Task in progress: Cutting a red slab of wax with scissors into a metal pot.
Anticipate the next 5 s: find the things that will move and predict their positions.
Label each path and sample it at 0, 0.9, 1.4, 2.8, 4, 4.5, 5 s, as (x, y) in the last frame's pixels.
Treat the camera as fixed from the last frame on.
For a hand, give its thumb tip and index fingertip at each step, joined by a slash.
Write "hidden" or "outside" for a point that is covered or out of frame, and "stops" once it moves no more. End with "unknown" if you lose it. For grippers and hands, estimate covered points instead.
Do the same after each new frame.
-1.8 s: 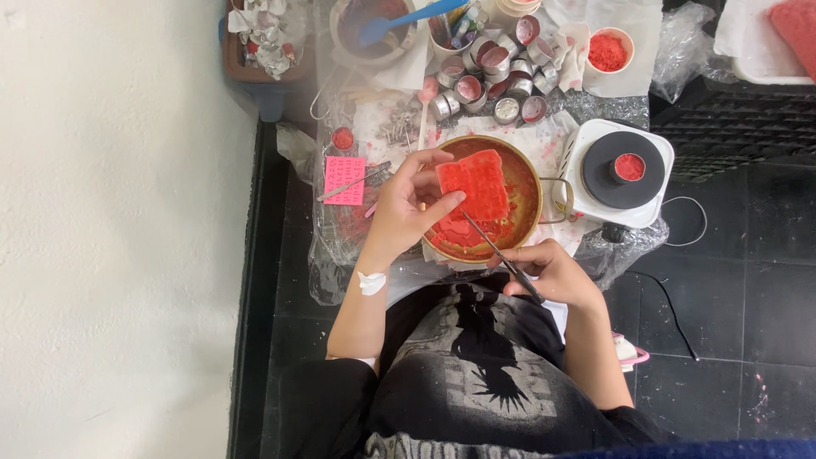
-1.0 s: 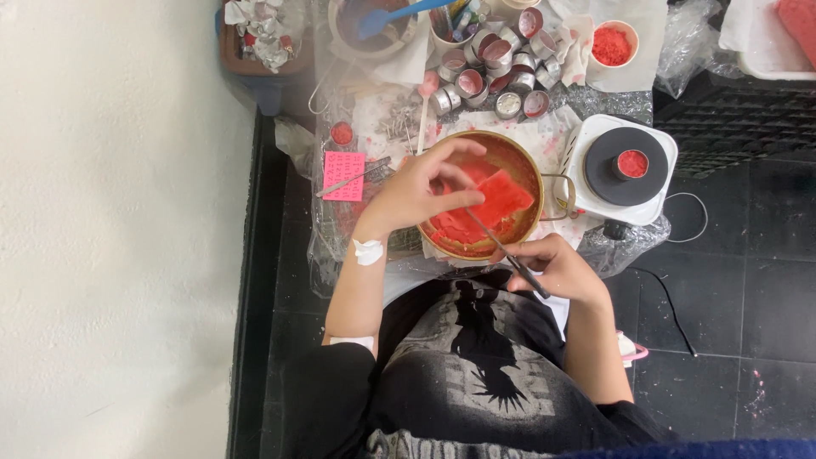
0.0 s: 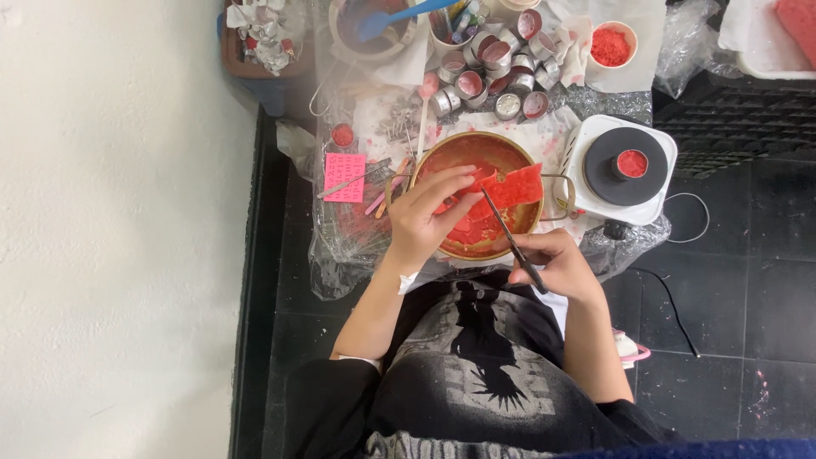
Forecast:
red wax slab: (509, 189) (508, 192) (494, 190) (469, 197) (460, 178) stops
black-handled scissors: (514, 242) (507, 247) (492, 238) (541, 185) (534, 184) (500, 179) (466, 187)
left hand: (477, 193)/(466, 174) (475, 194)/(471, 178) (467, 184)/(464, 175) (361, 154)/(362, 151) (457, 179)/(438, 148) (452, 182)/(438, 153) (449, 184)/(447, 169)
right hand: (509, 282)/(499, 244) (497, 282)/(491, 244) (479, 278)/(480, 238) (486, 201)/(504, 187) (492, 197)/(500, 187) (474, 201)/(497, 178) (476, 207)/(484, 182)

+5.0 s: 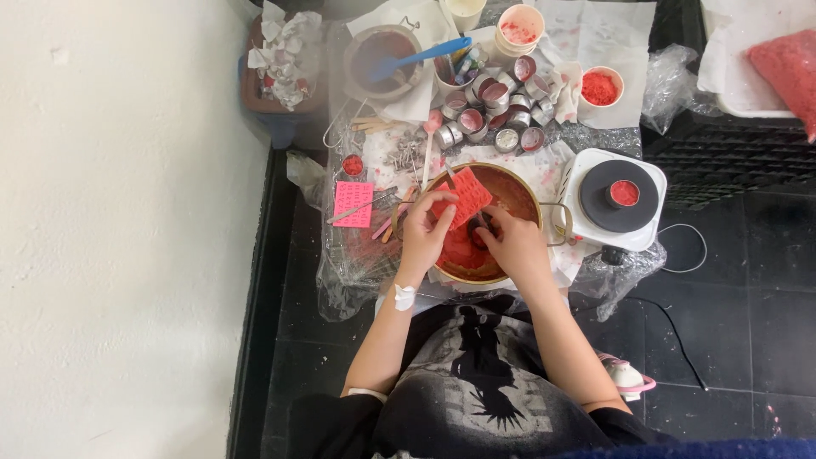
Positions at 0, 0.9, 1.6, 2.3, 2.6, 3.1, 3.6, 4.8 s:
red wax slab: (464, 198) (453, 184) hidden hidden hidden hidden hidden (428, 156)
black-handled scissors: (471, 210) (481, 228) (443, 82) stops
left hand: (453, 208)/(450, 194) (449, 192)/(444, 182) (391, 144)/(389, 141) (348, 81)/(349, 74) (302, 66)/(317, 41) (172, 23)/outside (323, 45)/outside (424, 153)/(408, 128)
right hand: (478, 230)/(486, 207) (475, 215)/(487, 206) (421, 171)/(421, 157) (371, 103)/(382, 88) (369, 101)/(379, 87) (395, 109)/(403, 94) (362, 94)/(368, 79) (451, 161)/(458, 145)

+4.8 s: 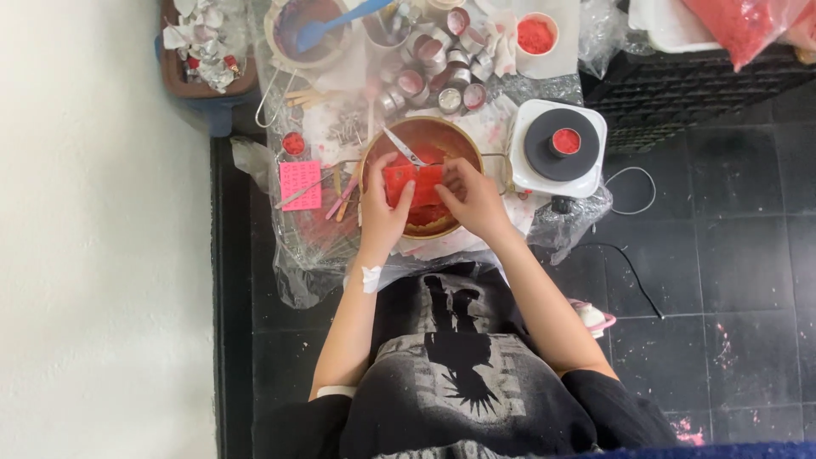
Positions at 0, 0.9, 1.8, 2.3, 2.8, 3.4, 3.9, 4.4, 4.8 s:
red wax slab: (414, 185) (453, 197) (449, 192) (460, 190) (427, 167) (434, 164) (437, 160) (429, 157) (432, 156)
black-handled scissors: (414, 158) (414, 158) (414, 158) (414, 158) (453, 199) (458, 181) (460, 207) (449, 233) (454, 235)
left hand: (409, 182)/(392, 156) (446, 189)/(444, 180) (434, 186)/(443, 176) (438, 188)/(443, 183) (414, 178)/(419, 170) (410, 181)/(416, 166) (431, 186)/(427, 172) (429, 188)/(428, 178) (430, 187)/(429, 183)
right hand: (438, 189)/(445, 172) (470, 182)/(468, 178) (471, 180)/(472, 171) (478, 178)/(485, 162) (450, 200)/(454, 179) (466, 205)/(468, 170) (484, 235)/(472, 203) (463, 260)/(455, 230) (465, 259)/(457, 230)

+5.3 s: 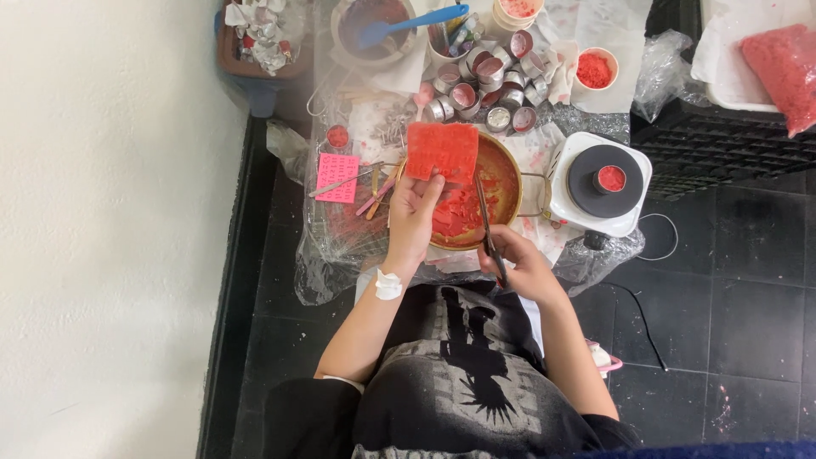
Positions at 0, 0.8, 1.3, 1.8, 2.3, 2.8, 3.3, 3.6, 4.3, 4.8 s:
red wax slab: (441, 152) (445, 155) (463, 191) (476, 209) (452, 169) (441, 168) (435, 166) (436, 167) (451, 168) (455, 171)
black-handled scissors: (488, 229) (483, 238) (477, 236) (503, 220) (518, 221) (482, 235) (479, 239) (481, 241) stops
left hand: (439, 181)/(440, 169) (437, 181)/(438, 162) (442, 186)/(442, 175) (463, 238)/(471, 200) (441, 183)/(444, 173) (435, 188)/(425, 158) (445, 192)/(425, 161) (444, 195)/(421, 158) (445, 194)/(439, 161) (448, 195)/(443, 168)
right hand: (480, 264)/(476, 236) (473, 260)/(471, 252) (471, 261)/(470, 249) (489, 247)/(490, 232) (498, 251)/(499, 229) (474, 270)/(470, 251) (471, 272)/(468, 256) (475, 273)/(470, 256) stops

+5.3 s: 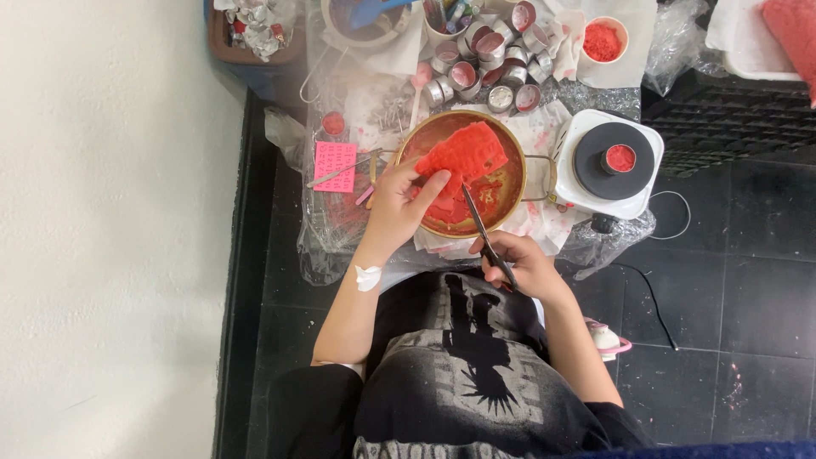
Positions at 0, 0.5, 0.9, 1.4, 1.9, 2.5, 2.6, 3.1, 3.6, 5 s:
red wax slab: (464, 154) (476, 184) (479, 189) (483, 160) (484, 171) (489, 176) (492, 177) (491, 183) (480, 195) (477, 192)
black-handled scissors: (486, 238) (487, 247) (488, 246) (489, 233) (487, 234) (491, 235) (491, 233) (496, 235) (499, 238) (511, 177)
left hand: (445, 175)/(448, 165) (457, 180)/(453, 177) (469, 184)/(466, 178) (464, 184)/(442, 154) (459, 185)/(447, 155) (462, 185)/(460, 152) (463, 186)/(462, 156) (460, 190)/(465, 159) (455, 196)/(469, 172) (468, 185)/(468, 171)
right hand: (487, 275)/(474, 251) (488, 287)/(479, 261) (489, 284)/(481, 259) (489, 267)/(478, 245) (488, 272)/(473, 247) (495, 271)/(477, 248) (499, 271)/(478, 249) (504, 272)/(486, 251) (509, 275)/(492, 258) (481, 202)/(498, 180)

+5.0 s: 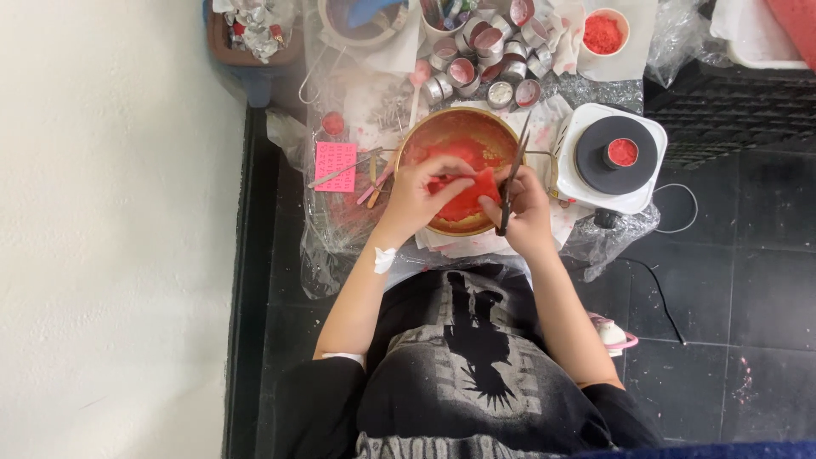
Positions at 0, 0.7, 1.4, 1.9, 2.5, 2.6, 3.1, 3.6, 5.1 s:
red wax slab: (478, 191) (502, 175) (478, 169) (481, 168) (445, 173) (440, 171) (434, 175) (447, 175) (461, 171)
black-handled scissors: (513, 176) (553, 162) (540, 169) (552, 167) (480, 237) (477, 242) (469, 260) (480, 230) (474, 244)
left hand: (469, 184)/(468, 170) (351, 133)/(347, 123) (454, 187)/(456, 171) (453, 197)/(457, 185) (437, 184)/(437, 172) (433, 182)/(434, 170) (422, 176)/(422, 169) (453, 192)/(452, 185) (438, 185)/(445, 180)
right hand: (482, 201)/(499, 179) (510, 180)/(528, 167) (498, 194)/(516, 174) (503, 191)/(522, 173) (493, 267)/(463, 248) (489, 276)/(460, 259) (498, 295)/(460, 285) (503, 256)/(463, 249) (458, 274)/(461, 238)

